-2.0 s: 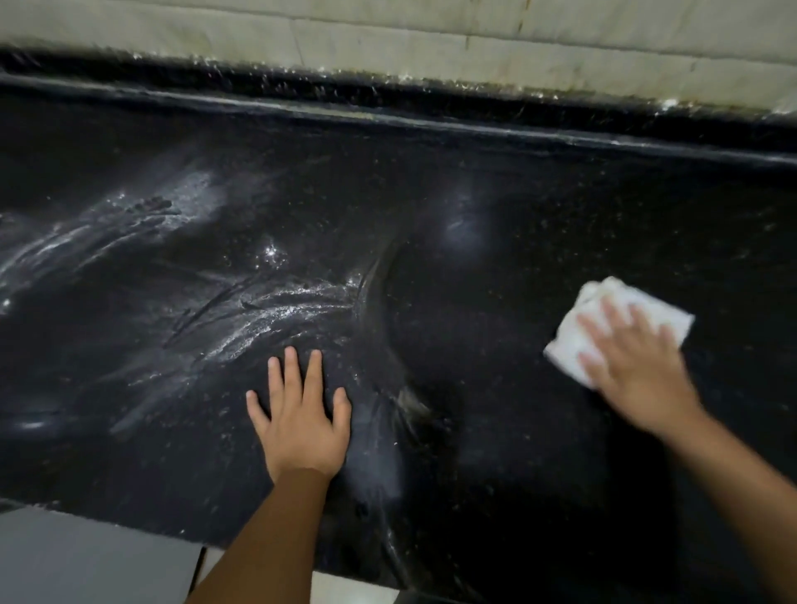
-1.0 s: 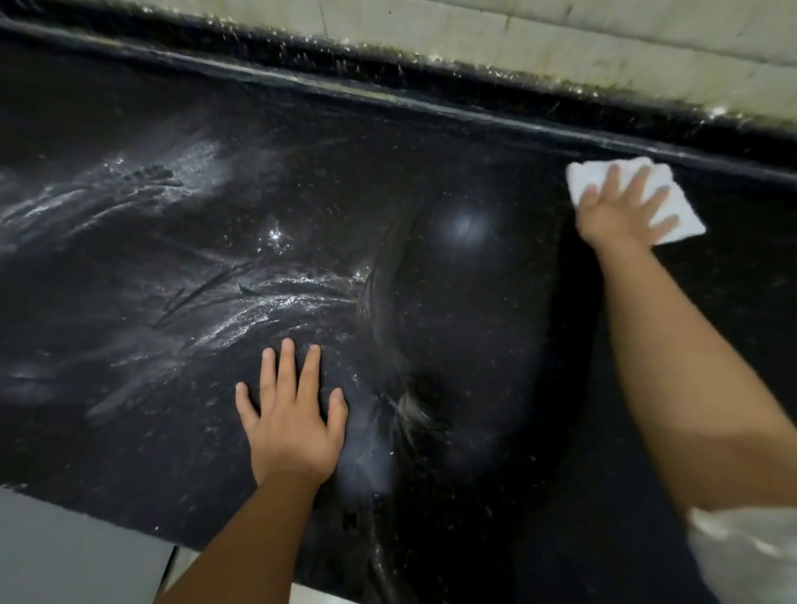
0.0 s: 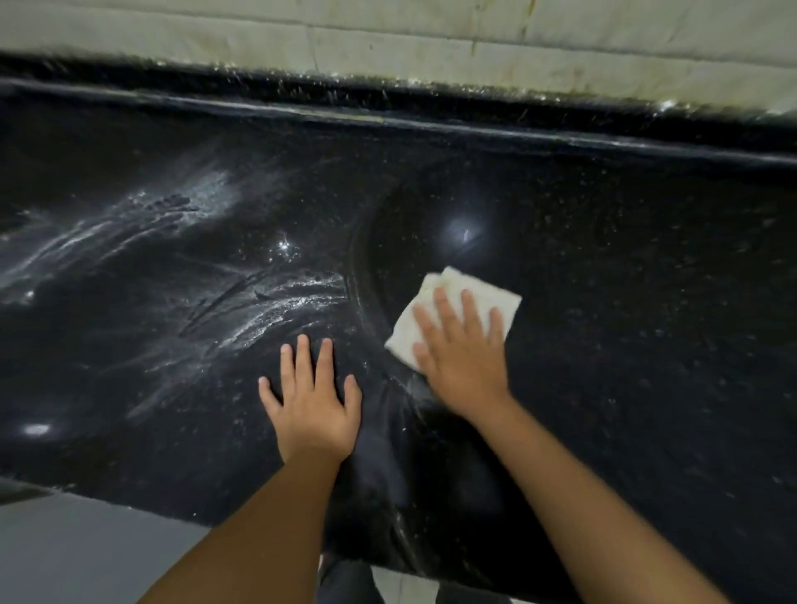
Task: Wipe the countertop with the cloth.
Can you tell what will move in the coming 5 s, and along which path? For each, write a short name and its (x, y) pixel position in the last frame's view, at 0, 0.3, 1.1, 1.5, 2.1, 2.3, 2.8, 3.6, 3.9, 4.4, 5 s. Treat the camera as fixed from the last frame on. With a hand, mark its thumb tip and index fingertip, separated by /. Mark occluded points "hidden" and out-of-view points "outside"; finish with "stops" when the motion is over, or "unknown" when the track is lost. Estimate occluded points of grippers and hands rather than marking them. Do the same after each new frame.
white folded cloth: (452, 319) (499, 538) (523, 558) (281, 448) (502, 421) (345, 344) (448, 397) (452, 355) (260, 324) (411, 373) (422, 494)
left hand: (351, 371)/(321, 332) (345, 376)/(323, 335) (192, 413)/(188, 366) (192, 414)/(193, 371) (192, 419)/(207, 379) (192, 420)/(204, 389) (183, 404)/(203, 391) (178, 401)/(205, 391) (177, 399)/(190, 378) (186, 405)/(189, 377) (188, 411)/(189, 379)
right hand: (421, 343)/(424, 315) (461, 556)/(452, 504) (477, 536)/(512, 491) (240, 454)/(262, 441) (458, 400)/(492, 367) (299, 350)/(325, 313) (411, 391)/(440, 351) (417, 346)/(441, 312) (212, 336)/(243, 312) (377, 373)/(399, 332) (384, 498)/(402, 448)

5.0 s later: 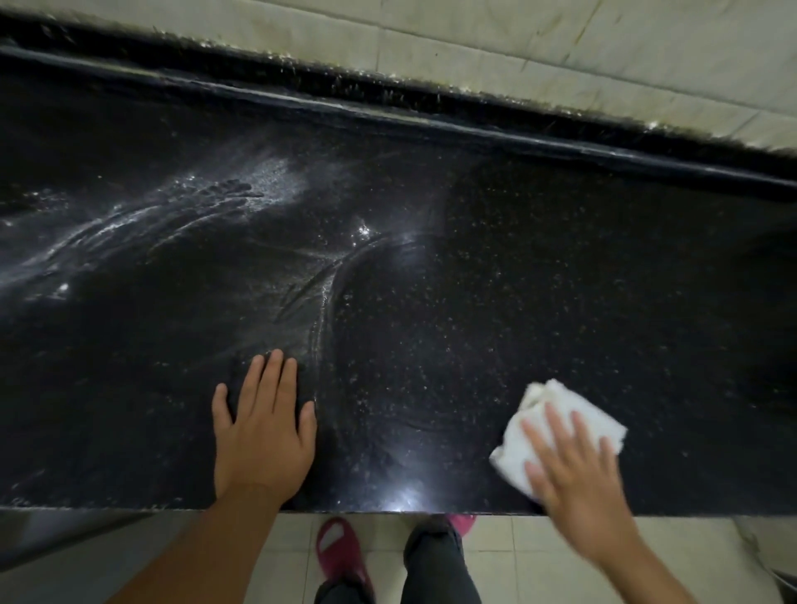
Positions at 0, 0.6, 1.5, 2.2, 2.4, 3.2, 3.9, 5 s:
white folded cloth: (555, 438) (489, 463) (619, 440) (421, 488) (526, 483) (314, 247) (476, 281) (306, 244)
left hand: (304, 398)/(280, 370) (308, 399)/(286, 348) (306, 400)/(285, 349) (303, 391)/(286, 346) (304, 391)/(286, 343) (187, 399)/(185, 386) stops
right hand: (525, 448)/(514, 408) (458, 481)/(448, 443) (580, 438)/(580, 418) (391, 498)/(382, 447) (495, 481)/(492, 429) (278, 260)/(279, 231) (442, 278)/(455, 251) (267, 261)/(272, 233)

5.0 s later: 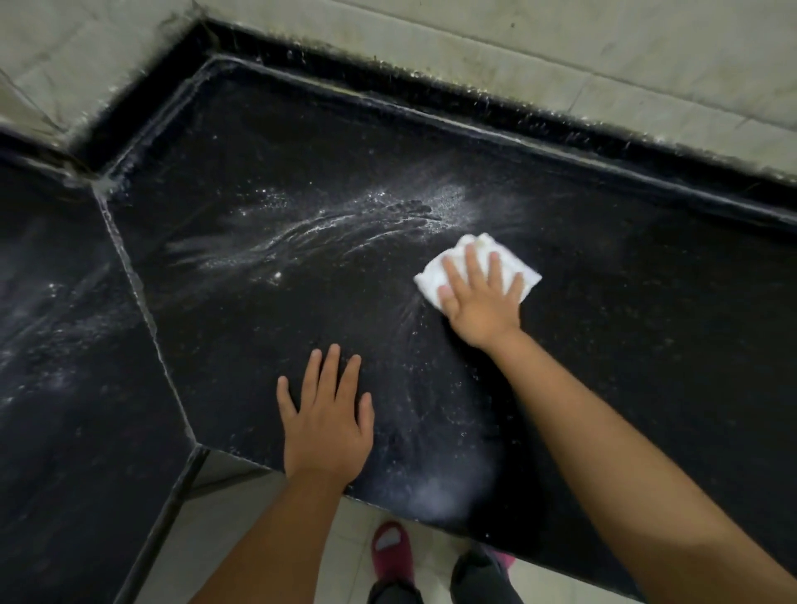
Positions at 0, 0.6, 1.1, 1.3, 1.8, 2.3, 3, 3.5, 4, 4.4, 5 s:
white folded cloth: (477, 274) (608, 363) (444, 419) (576, 475) (511, 352) (752, 387) (581, 320) (603, 207) (675, 289) (643, 205) (558, 289)
left hand: (361, 398)/(348, 380) (366, 391)/(351, 358) (368, 391)/(351, 347) (362, 387)/(350, 348) (364, 385)/(349, 347) (450, 306)/(433, 274) (434, 293)/(416, 258) (434, 293)/(417, 258) (441, 288)/(417, 259) (449, 287)/(415, 256) (453, 289)/(414, 258)
right hand: (441, 284)/(444, 257) (567, 354)/(578, 323) (419, 434)/(409, 420) (544, 490)/(524, 448) (479, 361)/(469, 332) (710, 381)/(716, 347) (560, 335)/(548, 318) (563, 208)/(574, 187) (638, 292)/(629, 281) (608, 197)/(621, 180) (540, 311)/(525, 303)

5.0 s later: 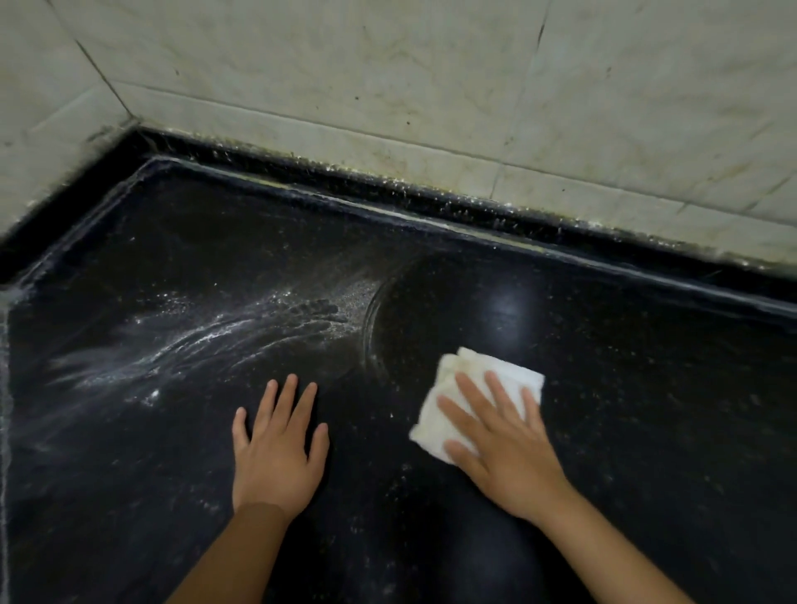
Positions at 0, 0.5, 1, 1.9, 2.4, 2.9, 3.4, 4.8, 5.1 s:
white folded cloth: (476, 403) (578, 294) (433, 319) (403, 272) (454, 294) (467, 468) (389, 380) outside (339, 556)
left hand: (318, 425)/(306, 371) (320, 425)/(308, 371) (321, 423)/(308, 377) (318, 422)/(307, 395) (322, 421)/(311, 390) (318, 422)/(307, 370) (285, 413)/(278, 368) (110, 508)/(120, 452) (106, 507)/(118, 448)
right hand: (447, 436)/(443, 416) (536, 281)/(564, 265) (402, 347)/(398, 311) (365, 282)/(369, 256) (416, 310)/(418, 279) (439, 509)/(423, 474) (349, 397)/(353, 356) outside (263, 556)/(341, 491)

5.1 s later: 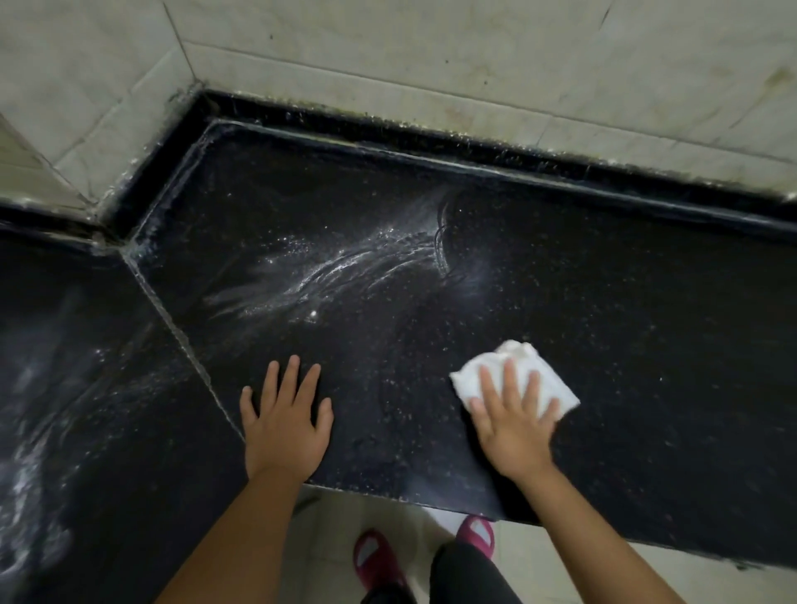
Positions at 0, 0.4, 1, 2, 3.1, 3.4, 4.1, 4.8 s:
white folded cloth: (513, 386) (475, 451) (703, 409) (528, 398) (381, 340) (496, 373) (381, 328) (438, 234)
left hand: (322, 390)/(308, 352) (323, 391)/(310, 355) (382, 395)/(375, 361) (315, 407)/(305, 367) (294, 397)/(271, 374) (293, 400)/(266, 367) (294, 400)/(269, 378) (290, 404)/(269, 385)
right hand: (470, 389)/(486, 359) (448, 471)/(440, 432) (665, 390)/(681, 374) (486, 406)/(494, 371) (353, 363)/(355, 344) (471, 392)/(466, 375) (366, 354)/(364, 352) (409, 247)/(413, 220)

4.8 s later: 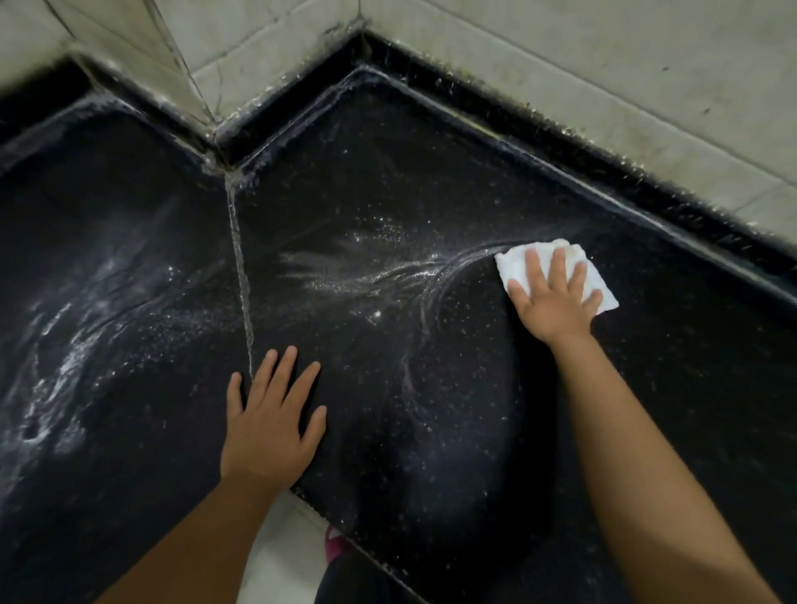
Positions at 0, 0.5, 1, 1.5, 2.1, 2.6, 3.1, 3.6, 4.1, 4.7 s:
white folded cloth: (555, 279) (456, 374) (463, 238) (599, 382) (532, 212) (616, 330) (531, 186) (526, 342) (509, 168) (539, 303)
left hand: (318, 403)/(308, 369) (320, 392)/(308, 364) (321, 387)/(308, 365) (325, 384)/(311, 375) (368, 327)/(350, 295) (369, 327)/(349, 288) (365, 329)/(347, 303) (369, 326)/(349, 295) (363, 324)/(345, 306) (361, 332)/(344, 309)
right hand: (514, 281)/(531, 250) (430, 396)/(426, 378) (428, 249)/(434, 219) (558, 395)/(552, 371) (490, 215)/(504, 191) (575, 341)/(577, 313) (494, 188)/(508, 166) (502, 366)/(490, 351) (476, 173)/(483, 151) (506, 321)/(496, 311)

